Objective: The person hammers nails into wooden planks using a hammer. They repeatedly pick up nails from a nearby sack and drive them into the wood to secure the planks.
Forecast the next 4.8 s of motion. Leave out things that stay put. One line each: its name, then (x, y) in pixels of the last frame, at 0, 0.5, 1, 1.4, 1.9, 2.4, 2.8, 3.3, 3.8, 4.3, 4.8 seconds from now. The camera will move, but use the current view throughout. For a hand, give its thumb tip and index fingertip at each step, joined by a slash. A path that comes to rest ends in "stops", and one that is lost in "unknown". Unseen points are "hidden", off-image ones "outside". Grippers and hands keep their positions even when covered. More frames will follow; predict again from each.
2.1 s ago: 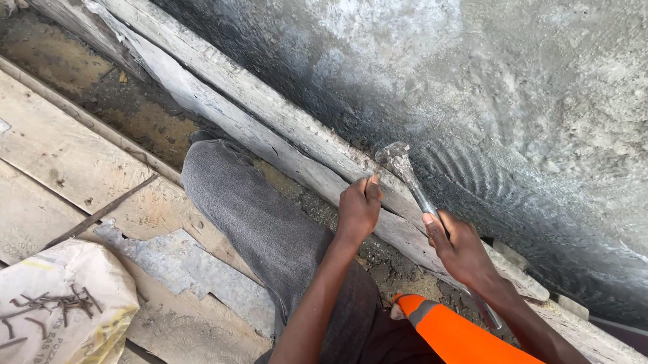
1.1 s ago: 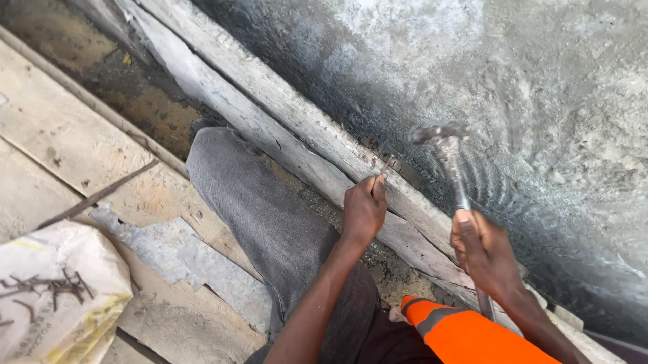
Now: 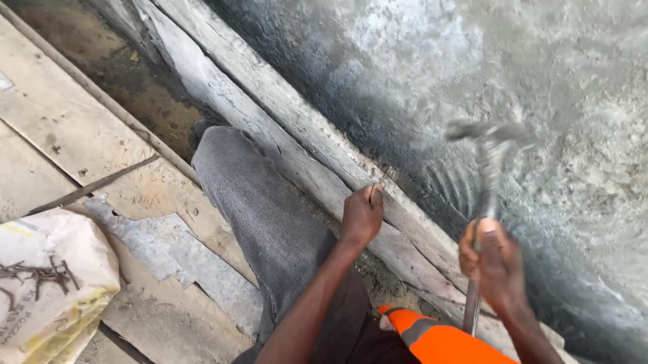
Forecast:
metal claw hammer: (487, 205) (454, 213) (439, 225) (445, 212) (449, 219) (500, 217) (465, 226) (451, 238) (441, 236) (466, 198) (198, 138)
rusty nail: (379, 184) (377, 182) (381, 183) (389, 184) (394, 187) (395, 189) (394, 189) (394, 193) (391, 192) (393, 150) (83, 161)
left hand: (377, 190)/(379, 209) (376, 189)/(380, 209) (378, 186)/(382, 208) (384, 198)/(385, 206) (388, 199)/(392, 219) (386, 198)/(387, 222) (386, 198)/(385, 221) (388, 199)/(386, 222) (390, 205)/(392, 221) (383, 163)/(379, 188) (96, 171)/(119, 190)
right hand: (484, 228)/(463, 245) (455, 228)/(449, 252) (438, 242)/(427, 261) (445, 227)/(437, 250) (447, 239)/(441, 256) (485, 248)/(472, 260) (467, 245)/(460, 267) (454, 251)/(451, 275) (448, 250)/(440, 272) (470, 206)/(453, 231) (199, 160)/(208, 185)

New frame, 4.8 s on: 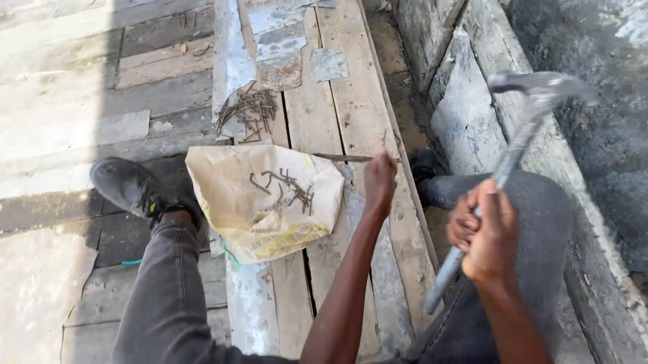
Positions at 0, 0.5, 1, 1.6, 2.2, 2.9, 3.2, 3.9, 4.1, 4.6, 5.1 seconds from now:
metal claw hammer: (500, 174) (418, 218) (409, 222) (411, 222) (410, 223) (409, 217) (411, 208) (440, 183) (412, 199) (416, 197) (428, 192)
rusty nail: (385, 143) hidden hidden (388, 162) (386, 179) stops
left hand: (386, 153)/(390, 172) (374, 173)/(381, 195) (370, 162)/(364, 167) (386, 157)/(385, 159) (373, 180)/(373, 178) (381, 187)/(381, 187) stops
right hand: (489, 190)/(475, 210) (413, 210)/(410, 227) (405, 210)/(401, 227) (407, 212)/(403, 228) (407, 210)/(403, 226) (405, 211)/(401, 230) (409, 205)/(404, 224) (430, 196)/(418, 208) (412, 209)/(409, 219) (411, 205)/(409, 218) (418, 204)/(411, 217)

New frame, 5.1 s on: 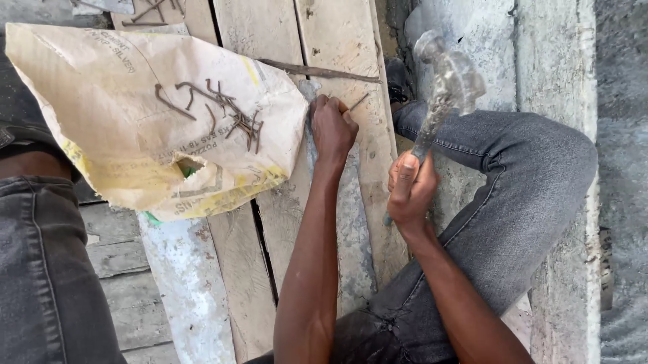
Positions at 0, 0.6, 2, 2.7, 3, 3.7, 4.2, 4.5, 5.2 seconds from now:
metal claw hammer: (423, 140) (419, 156) (404, 149) (395, 156) (400, 144) (373, 158) (398, 161) (392, 155) (406, 149)
rusty nail: (357, 102) (357, 107) (352, 109) (353, 107) (355, 105) (349, 112) (356, 105) stops
right hand: (410, 156)/(395, 169) (419, 158)/(407, 180) (396, 162)/(391, 176) (390, 158)/(384, 168) (390, 161)/(384, 174) (372, 162)/(372, 167) (395, 159)/(386, 179) (390, 158)/(381, 179) (397, 163)/(383, 171)

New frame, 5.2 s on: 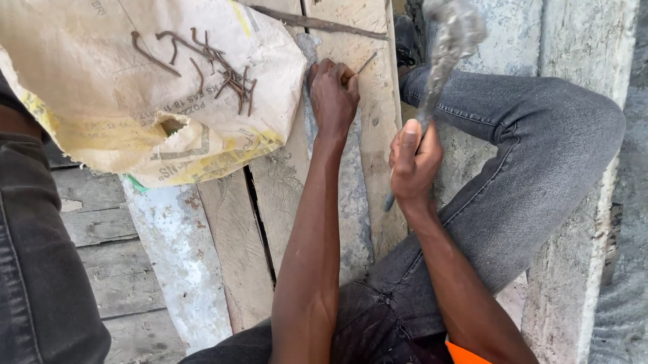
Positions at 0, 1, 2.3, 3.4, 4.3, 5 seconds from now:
metal claw hammer: (425, 109) (406, 135) (366, 149) (351, 149) (410, 134) (391, 129)
curved rusty nail: (200, 75) (200, 75) (200, 75) (201, 79) (381, 57) (361, 72)
left hand: (356, 77)/(353, 79) (364, 77)/(357, 79) outside (206, 102)/(200, 100) (357, 61)/(359, 63) (354, 77)/(350, 76)
right hand: (414, 125)/(397, 135) (403, 129)/(390, 150) (358, 140)/(363, 163) (340, 146)/(342, 162) (398, 127)/(389, 150) (381, 125)/(378, 149)

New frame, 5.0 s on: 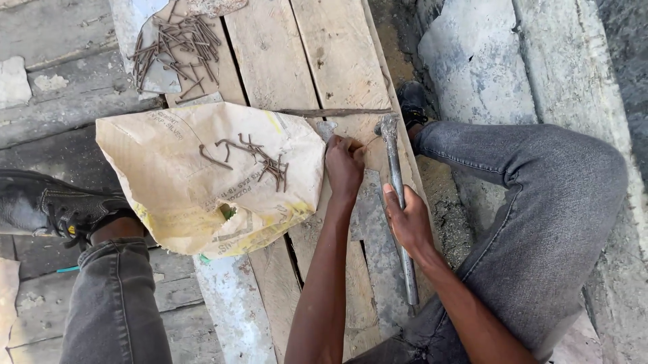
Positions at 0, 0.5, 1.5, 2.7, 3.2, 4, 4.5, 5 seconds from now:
metal claw hammer: (398, 192) (397, 186) (419, 171) (393, 191) (390, 190) (409, 178) stops
right hand: (388, 190)/(389, 210) (397, 189)/(390, 209) (417, 179)/(408, 199) (391, 191)/(389, 211) (388, 195)/(387, 214) (400, 194)/(397, 207) (402, 191)/(399, 200) (403, 188)/(404, 202)

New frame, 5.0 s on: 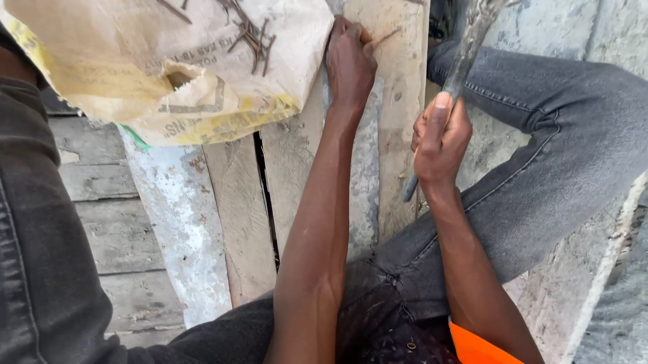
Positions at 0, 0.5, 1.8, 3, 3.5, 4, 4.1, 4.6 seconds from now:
metal claw hammer: (453, 86) (440, 102) (433, 114) (411, 115) (430, 128) (391, 141) (390, 138) (390, 129)
curved rusty nail: (385, 37) (392, 41) (394, 35) (389, 43) (409, 6) hidden hidden hidden
left hand: (372, 43)/(365, 50) (379, 51)/(377, 47) (386, 54)/(378, 49) (390, 58)/(379, 53) (393, 14)/(386, 19) outside outside (234, 14)/(217, 20)
right hand: (439, 101)/(427, 122) (436, 103)/(419, 123) (432, 102)/(418, 124) (404, 108)/(397, 137) (425, 111)/(420, 139) (378, 122)/(380, 143) (377, 120)/(378, 142) (380, 112)/(381, 140)

